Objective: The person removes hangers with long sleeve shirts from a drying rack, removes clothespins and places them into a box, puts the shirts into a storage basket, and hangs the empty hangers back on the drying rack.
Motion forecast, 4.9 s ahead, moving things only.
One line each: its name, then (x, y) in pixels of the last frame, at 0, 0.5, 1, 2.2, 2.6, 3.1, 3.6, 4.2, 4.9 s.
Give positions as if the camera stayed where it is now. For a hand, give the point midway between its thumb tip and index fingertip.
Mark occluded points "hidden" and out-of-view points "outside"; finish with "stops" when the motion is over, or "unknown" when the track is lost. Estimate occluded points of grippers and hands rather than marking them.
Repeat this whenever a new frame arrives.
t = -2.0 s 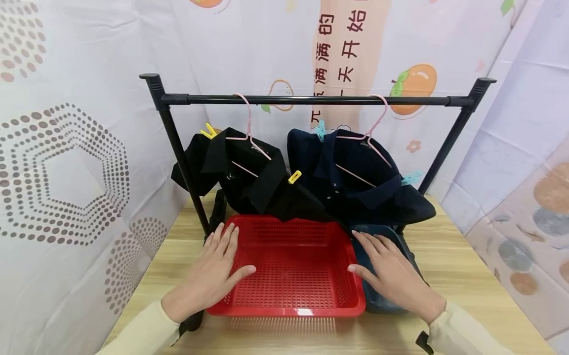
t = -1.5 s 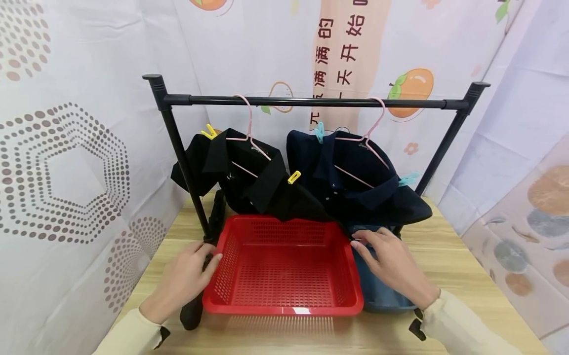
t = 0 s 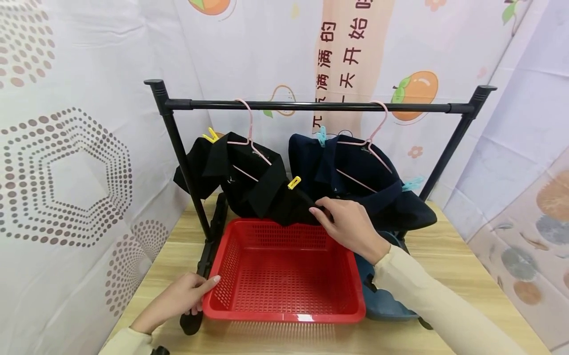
black shirt: (253, 187) (255, 186) (262, 185) (284, 191) (303, 190) (302, 217) (283, 244) (273, 256) (272, 264)
pink hanger: (250, 149) (250, 148) (250, 147) (295, 131) (323, 121) (312, 158) (280, 211) (267, 228) (265, 243)
yellow clothespin: (294, 182) (295, 182) (301, 172) (363, 165) (394, 162) (382, 191) (353, 230) (340, 249) (330, 263)
yellow clothespin: (211, 136) (212, 135) (209, 140) (228, 128) (244, 118) (238, 158) (212, 222) (200, 240) (202, 257)
right hand: (312, 212) (308, 208) (318, 194) (382, 187) (414, 187) (402, 215) (378, 249) (363, 269) (352, 283)

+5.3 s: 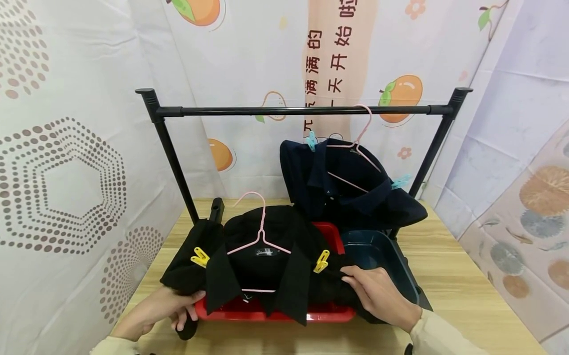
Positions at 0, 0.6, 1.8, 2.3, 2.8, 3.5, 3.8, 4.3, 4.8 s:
left hand: (196, 306) (180, 300) (204, 279) (209, 281) (208, 282) stops
right hand: (341, 280) (341, 280) (344, 274) (344, 275) (344, 277) (335, 271) (326, 270) (321, 267) (317, 263)

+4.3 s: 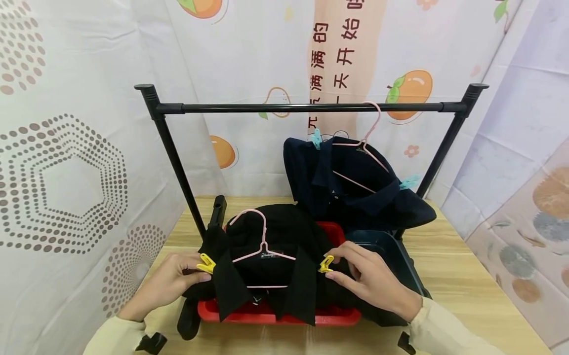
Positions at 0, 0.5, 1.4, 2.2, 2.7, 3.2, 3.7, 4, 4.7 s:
yellow clothespin: (326, 263) (324, 261) (326, 267) (333, 260) (334, 249) (340, 246) (354, 244) (362, 244) (374, 242)
right hand: (326, 270) (323, 266) (325, 270) (336, 262) (337, 252) (342, 248) (356, 246) (364, 247) (377, 245)

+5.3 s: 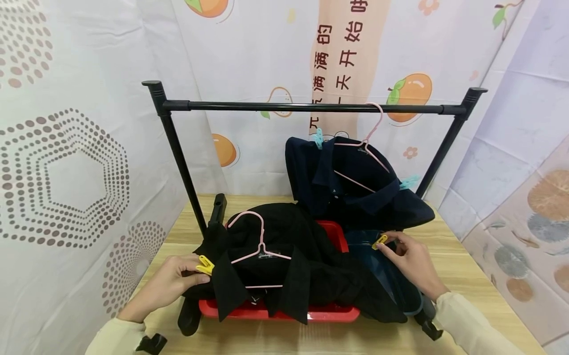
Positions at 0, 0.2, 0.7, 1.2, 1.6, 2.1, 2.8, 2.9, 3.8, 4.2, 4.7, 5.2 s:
yellow clothespin: (380, 242) (381, 242) (382, 244) (385, 245) (386, 249) (385, 255) (382, 258) (381, 257) (377, 266) stops
right hand: (381, 244) (381, 244) (381, 246) (383, 248) (384, 251) (383, 259) (384, 267) (383, 268) (374, 258) (365, 256) (358, 256) (349, 257)

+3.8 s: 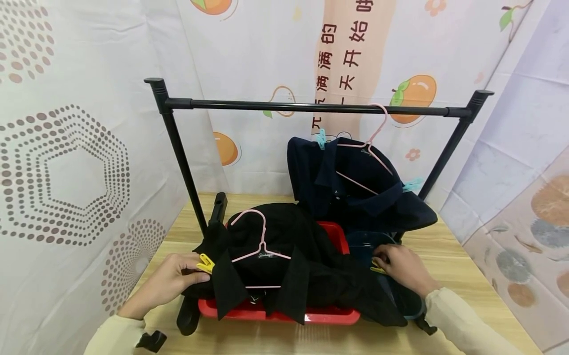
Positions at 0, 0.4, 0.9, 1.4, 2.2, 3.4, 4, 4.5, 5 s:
black shirt: (275, 271) (275, 271) (276, 271) (275, 271) (275, 272) (276, 273) (275, 273) (266, 274) (283, 236)
right hand: (375, 260) (366, 259) (359, 259) (350, 259) (334, 265) (315, 274) (291, 274) (269, 276) (246, 278)

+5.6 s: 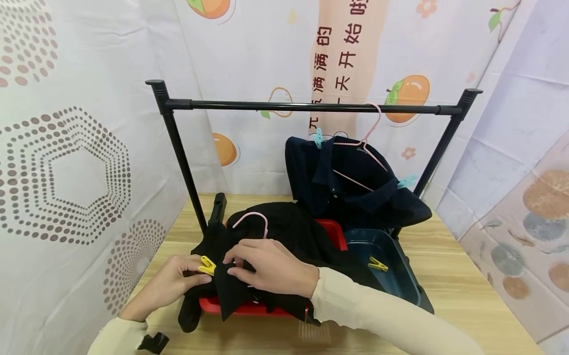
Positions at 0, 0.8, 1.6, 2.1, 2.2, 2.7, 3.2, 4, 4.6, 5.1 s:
pink hanger: (265, 234) (265, 250) (265, 253) (266, 252) (266, 252) (266, 252) (265, 251) (266, 245) (265, 237) (265, 237)
yellow clothespin: (207, 265) (206, 266) (205, 266) (203, 267) (201, 268) (198, 269) (201, 264) (211, 268) (223, 267) (234, 267)
right hand: (224, 271) (202, 273) (192, 278) (200, 275) (201, 275) (195, 274) (191, 272) (200, 275) (213, 274) (225, 273)

